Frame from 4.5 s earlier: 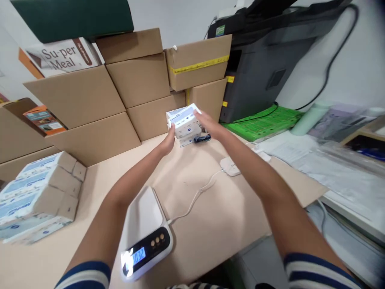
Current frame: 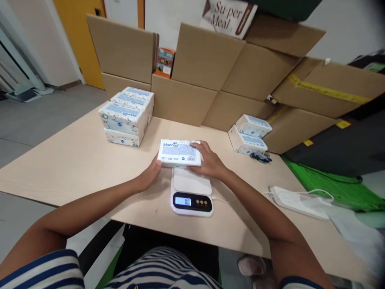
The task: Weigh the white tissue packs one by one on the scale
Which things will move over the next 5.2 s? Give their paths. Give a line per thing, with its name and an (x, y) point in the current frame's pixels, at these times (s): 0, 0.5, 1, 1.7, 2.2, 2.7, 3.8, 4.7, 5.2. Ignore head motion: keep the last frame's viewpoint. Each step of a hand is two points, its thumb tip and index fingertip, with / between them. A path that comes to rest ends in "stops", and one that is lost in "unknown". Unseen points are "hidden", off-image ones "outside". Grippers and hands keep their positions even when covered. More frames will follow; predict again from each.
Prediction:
white Manhua tissue pack: (179, 153) (162, 124) (159, 122) (159, 118) (162, 118) stops
white Manhua tissue pack: (250, 145) (250, 145) (250, 145) (250, 145) (253, 139) (234, 140) (183, 139) (201, 172) (208, 169)
left hand: (161, 157)/(167, 145) (160, 155)/(154, 144) (161, 157)/(157, 148) (159, 156)/(155, 146) (160, 153)/(155, 143) (161, 151)/(158, 149) (153, 142)/(143, 133) (159, 153)/(156, 140) (179, 182)/(184, 160)
right hand: (185, 169)/(186, 144) (167, 135)/(172, 119) (165, 130)/(168, 124) (168, 125)/(173, 108) (246, 134)/(251, 133) (220, 138)/(227, 135) (182, 145)/(184, 112) (206, 186)/(201, 142) (207, 192)/(218, 151)

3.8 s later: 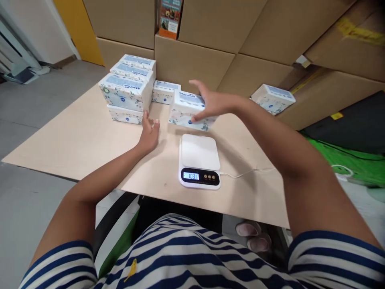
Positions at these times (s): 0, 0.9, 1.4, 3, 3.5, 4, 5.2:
white Manhua tissue pack: (191, 112) (212, 144) (220, 144) (222, 145) (223, 145) (224, 145) hidden
left hand: (158, 118)/(147, 110) (165, 130)/(161, 116) (187, 157)/(191, 136) unknown
right hand: (189, 121)/(192, 83) (215, 160)/(211, 115) (215, 167)/(228, 126) (219, 166)/(236, 123) (218, 165)/(241, 123) (218, 165)/(235, 123) unknown

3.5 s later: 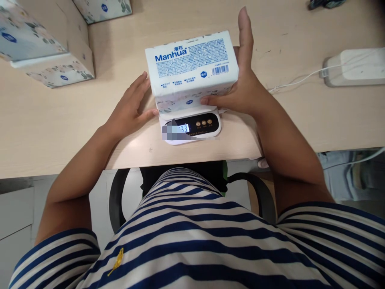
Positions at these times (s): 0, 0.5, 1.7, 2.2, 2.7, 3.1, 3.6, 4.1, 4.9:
white Manhua tissue pack: (192, 71) (192, 70) hidden (190, 76) (179, 80) outside outside outside outside
right hand: (201, 109)/outside (201, 109)/(226, 2) unknown

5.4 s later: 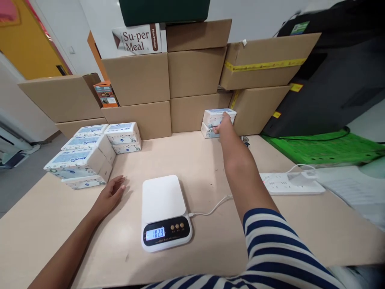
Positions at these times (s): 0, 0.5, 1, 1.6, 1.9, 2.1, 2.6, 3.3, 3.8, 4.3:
white Manhua tissue pack: hidden (220, 121) (173, 162) (169, 191) (169, 189) (168, 190) (168, 191) (170, 190) (172, 190) (151, 164)
left hand: (126, 184)/(124, 176) (129, 185)/(128, 176) (137, 198)/(134, 177) (148, 219)/(150, 197) (143, 223)/(150, 204) (143, 216)/(147, 206) (143, 213)/(147, 213) (128, 208)/(132, 218) (126, 212)/(135, 219) (121, 185)/(139, 189)

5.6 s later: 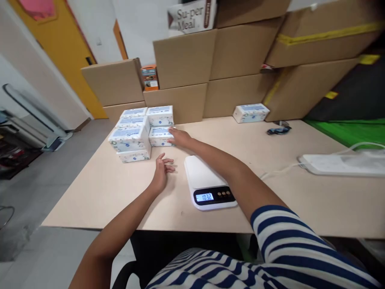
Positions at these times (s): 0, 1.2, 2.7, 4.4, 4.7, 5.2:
white Manhua tissue pack: (251, 113) (245, 114) (190, 142) (214, 160) stops
left hand: (159, 156)/(164, 154) (175, 154)/(176, 162) (179, 170)/(185, 169) (185, 170)/(189, 162) stops
right hand: (168, 141)/(167, 130) (235, 123)/(248, 109) (194, 153)/(181, 130) (253, 171)/(251, 137) (251, 171)/(247, 137) (248, 169)/(242, 138)

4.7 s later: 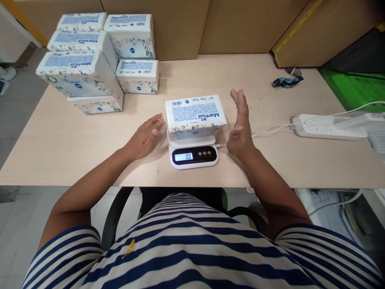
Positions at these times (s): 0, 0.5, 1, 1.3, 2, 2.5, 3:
white Manhua tissue pack: (195, 116) (195, 116) (188, 117) (143, 56) (122, 57) stops
left hand: (157, 130)/(168, 121) (157, 131)/(167, 120) (155, 143)/(172, 124) (125, 122)/(119, 88) (146, 124)/(133, 98) (85, 103)/(65, 105) (115, 106)/(78, 101)
right hand: (235, 132)/(244, 83) (232, 129)/(237, 86) (195, 135)/(203, 92) (155, 88)/(159, 37) (185, 98)/(192, 67) (224, 116)/(226, 97) (224, 126)/(224, 112)

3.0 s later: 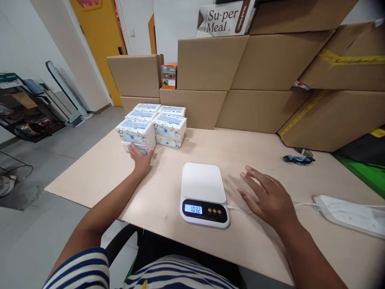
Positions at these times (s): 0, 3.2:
white Manhua tissue pack: (135, 132) (204, 158)
left hand: (153, 149)/(132, 142) (170, 185)/(172, 141)
right hand: (240, 187)/(239, 175) (191, 188)/(200, 142)

